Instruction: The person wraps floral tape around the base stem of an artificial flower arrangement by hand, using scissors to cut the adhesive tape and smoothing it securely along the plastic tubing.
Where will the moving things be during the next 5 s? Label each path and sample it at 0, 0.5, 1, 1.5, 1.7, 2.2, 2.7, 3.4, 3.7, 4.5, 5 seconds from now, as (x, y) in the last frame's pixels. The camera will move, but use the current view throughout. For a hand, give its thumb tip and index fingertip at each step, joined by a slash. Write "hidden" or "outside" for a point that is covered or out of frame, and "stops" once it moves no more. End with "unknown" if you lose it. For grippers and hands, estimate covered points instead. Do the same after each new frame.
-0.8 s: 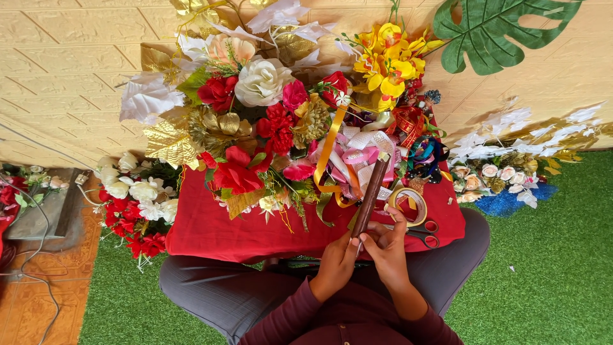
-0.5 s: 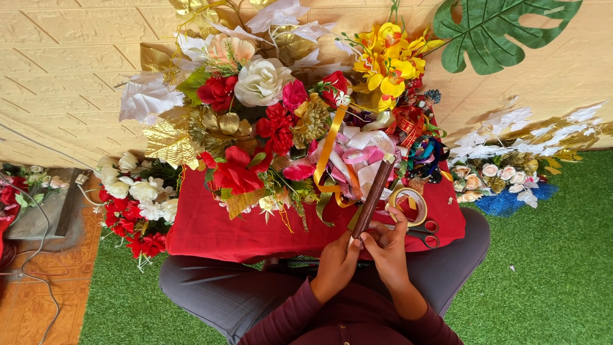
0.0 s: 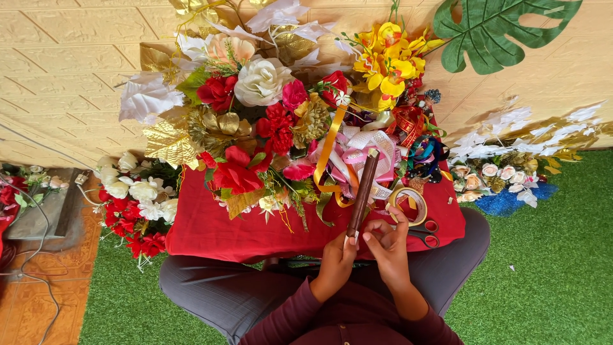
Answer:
brown wrapped tube: (363, 194) (365, 194) (365, 194) (367, 194) (369, 196) (372, 198) stops
left hand: (351, 238)/(356, 249) (356, 241)/(357, 245) (355, 239)/(355, 247) (357, 240)/(353, 245) (358, 241)/(353, 245) (359, 242)/(352, 244) (360, 242)/(349, 244) (361, 244)/(350, 244) (362, 246)/(351, 246) (362, 246)/(359, 252) (352, 242)/(359, 258)
right hand: (366, 235)/(387, 209) (362, 240)/(388, 221) (366, 240)/(389, 225) (367, 238)/(364, 239) (367, 237)/(365, 239) (365, 237)/(364, 239) (365, 238)/(365, 241) (365, 239)/(367, 242) (366, 239)/(368, 243) (367, 241)/(365, 244) (366, 240)/(358, 234)

